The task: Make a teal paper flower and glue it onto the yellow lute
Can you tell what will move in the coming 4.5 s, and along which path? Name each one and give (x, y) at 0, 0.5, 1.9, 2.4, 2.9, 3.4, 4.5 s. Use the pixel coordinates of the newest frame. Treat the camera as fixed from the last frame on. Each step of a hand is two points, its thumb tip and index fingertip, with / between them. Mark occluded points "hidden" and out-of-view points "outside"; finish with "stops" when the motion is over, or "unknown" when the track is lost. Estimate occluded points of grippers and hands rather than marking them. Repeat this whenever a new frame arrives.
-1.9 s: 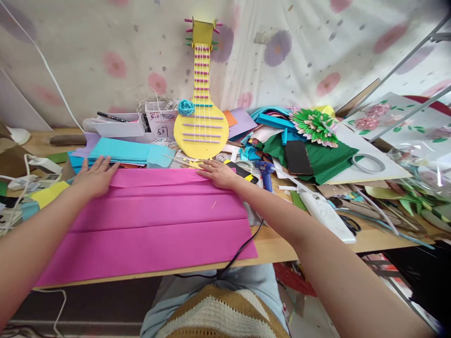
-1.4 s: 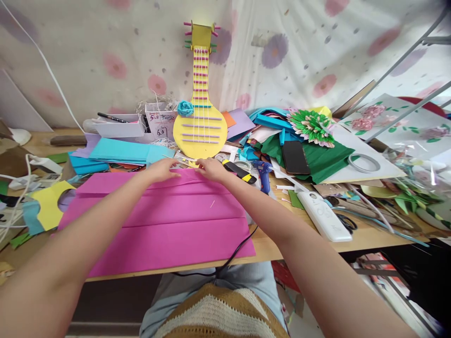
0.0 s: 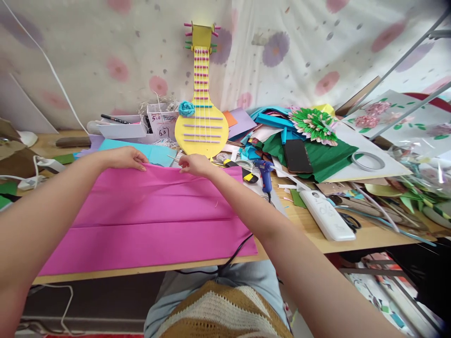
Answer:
right hand: (181, 172)/(180, 166) (176, 168)/(177, 168) (191, 186)/(188, 171) (196, 185)/(195, 169) (198, 185)/(196, 169) (199, 178)/(193, 173) (200, 185)/(192, 181)

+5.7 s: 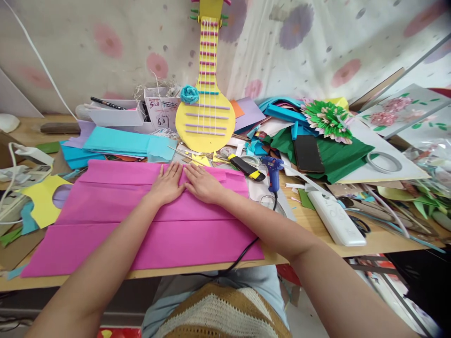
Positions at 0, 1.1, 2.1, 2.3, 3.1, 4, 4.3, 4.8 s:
left hand: (184, 182)/(182, 166) (187, 182)/(183, 165) (185, 182)/(183, 166) (187, 182)/(183, 167) (186, 183)/(184, 166) (165, 180)/(157, 164) (165, 179)/(157, 164) (156, 175)/(137, 163)
right hand: (184, 184)/(183, 170) (231, 166)/(228, 167) (182, 177)/(183, 165) (185, 180)/(188, 165) (186, 184)/(186, 169) (200, 182)/(201, 167) stops

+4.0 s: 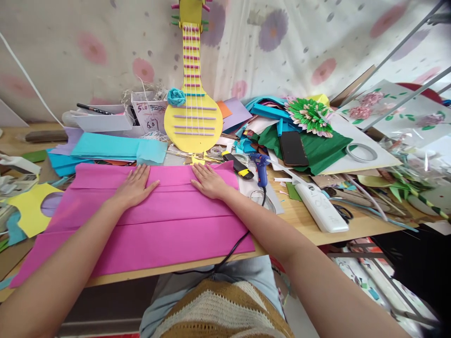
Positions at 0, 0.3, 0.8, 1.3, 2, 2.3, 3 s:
left hand: (157, 182)/(149, 167) (156, 182)/(148, 167) (147, 178)/(128, 167) (133, 174)/(108, 166) (123, 168)/(105, 159) (153, 176)/(155, 163) (149, 172)/(149, 171)
right hand: (192, 182)/(192, 167) (191, 183)/(192, 167) (190, 183)/(192, 168) (191, 183)/(192, 167) (191, 183)/(192, 167) (192, 181)/(193, 166) (200, 173)/(200, 169)

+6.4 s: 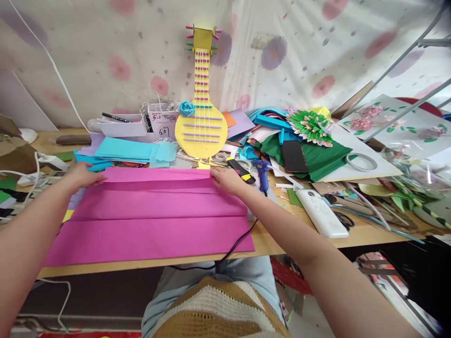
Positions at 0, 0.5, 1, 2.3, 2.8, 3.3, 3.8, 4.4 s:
large pink paper sheet: (156, 215) (158, 214) (159, 214) (166, 197) (160, 199) (164, 209) (168, 207) (165, 195)
right hand: (214, 178)/(211, 179) (214, 191)/(211, 193) (209, 184)/(208, 184) (210, 154)/(205, 154) (209, 166)/(206, 165) (209, 193)/(204, 192) (203, 185)/(204, 178) (205, 176)/(205, 173)

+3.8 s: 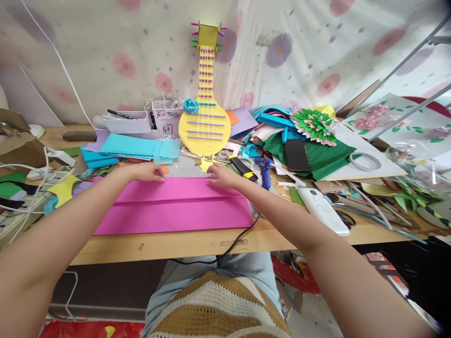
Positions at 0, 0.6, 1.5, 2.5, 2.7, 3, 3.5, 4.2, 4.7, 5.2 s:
large pink paper sheet: (171, 203) (168, 191) (165, 196) stops
left hand: (165, 182)/(161, 179) (166, 164)/(167, 162) (178, 184)/(188, 178) (152, 189)/(164, 173) (163, 183)/(165, 169) (185, 184)/(181, 172) (177, 185)/(174, 172) (160, 185)/(158, 172) (146, 182)/(141, 167) (136, 169)/(139, 169)
right hand: (206, 182)/(207, 175) (208, 173)/(208, 170) (207, 180)/(198, 173) (200, 195)/(195, 181) (200, 195)/(194, 181) (194, 186)/(192, 174) (196, 188)/(194, 174) (197, 193)/(197, 176) (201, 191)/(201, 173) (202, 177)/(204, 171)

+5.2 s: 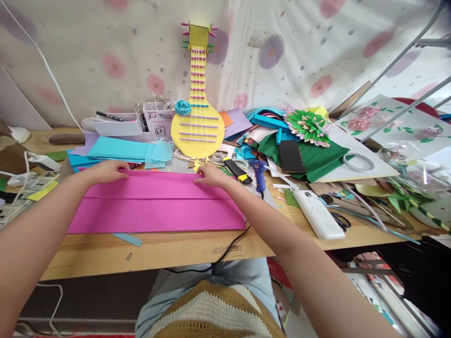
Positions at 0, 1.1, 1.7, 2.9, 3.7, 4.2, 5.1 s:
large pink paper sheet: (156, 201) (166, 179) (167, 178) (166, 179) (166, 179) (166, 179) (157, 179)
black and yellow utility knife: (237, 171) hidden hidden (233, 154) stops
silver scissors: hidden (216, 162) (216, 162) (216, 162) (220, 165) (211, 161) (199, 177)
left hand: (126, 174)/(129, 174) (162, 173)/(165, 173) (186, 185)/(183, 178) (191, 195)/(190, 180) (190, 194)/(190, 180) (136, 173)/(136, 172) (128, 179)/(110, 173)
right hand: (195, 181)/(197, 175) (230, 165)/(229, 160) (228, 152)/(230, 147) (232, 167)/(233, 165) (225, 168)/(227, 168) (213, 167)/(216, 164) (202, 182)/(205, 178)

